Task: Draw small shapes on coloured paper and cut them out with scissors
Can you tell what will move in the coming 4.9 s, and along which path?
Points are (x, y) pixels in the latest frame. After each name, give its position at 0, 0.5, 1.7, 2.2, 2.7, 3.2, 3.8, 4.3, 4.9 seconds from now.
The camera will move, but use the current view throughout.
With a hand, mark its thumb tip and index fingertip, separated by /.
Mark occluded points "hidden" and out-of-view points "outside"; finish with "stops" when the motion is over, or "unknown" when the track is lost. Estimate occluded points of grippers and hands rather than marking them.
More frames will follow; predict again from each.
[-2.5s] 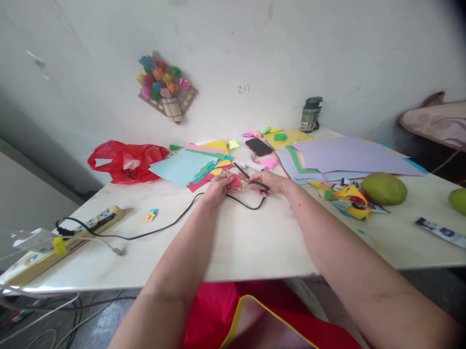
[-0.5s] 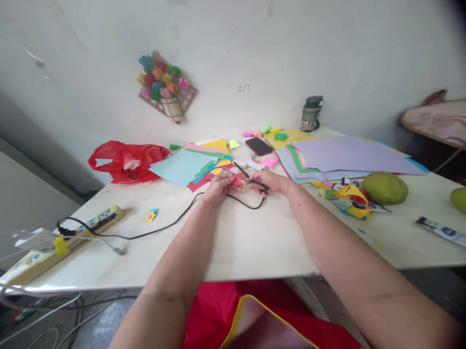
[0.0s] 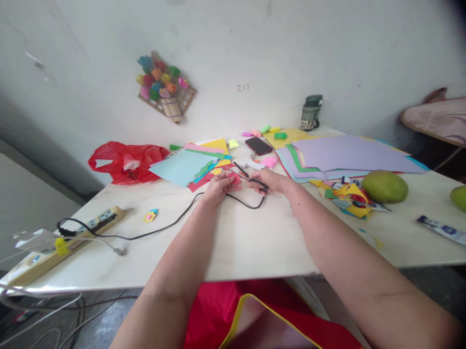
black-handled scissors: (250, 180) (251, 179) (250, 166) (249, 166) (249, 167) (252, 176) (253, 178) stops
right hand: (244, 188)/(251, 187) (246, 184)/(252, 186) (244, 177)/(247, 167) (242, 178)/(246, 168) (241, 178)/(246, 170) (245, 183)/(251, 181) (247, 186)/(255, 187) stops

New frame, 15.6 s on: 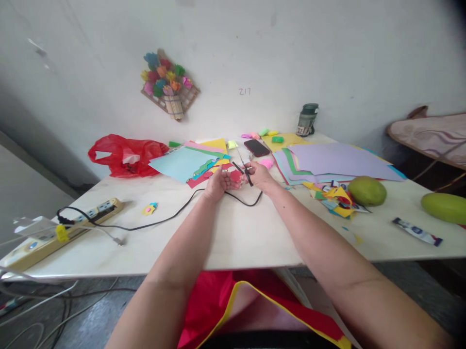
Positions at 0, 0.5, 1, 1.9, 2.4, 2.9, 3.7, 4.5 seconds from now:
black-handled scissors: (245, 167) (248, 167) (253, 164) (248, 164) (253, 161) stops
left hand: (226, 163)/(233, 177) (236, 176)/(232, 178) (234, 176)/(232, 177) (230, 169)/(236, 174) (236, 174)/(232, 168) (239, 180)/(235, 170) (239, 176)/(231, 178) (243, 171)/(239, 174)
right hand: (240, 178)/(242, 169) (241, 176)/(245, 168) (244, 170)/(250, 165) (242, 171)/(245, 163) (243, 167)/(249, 162) (242, 174)/(246, 164) (243, 172)/(246, 163) (246, 169)/(247, 166)

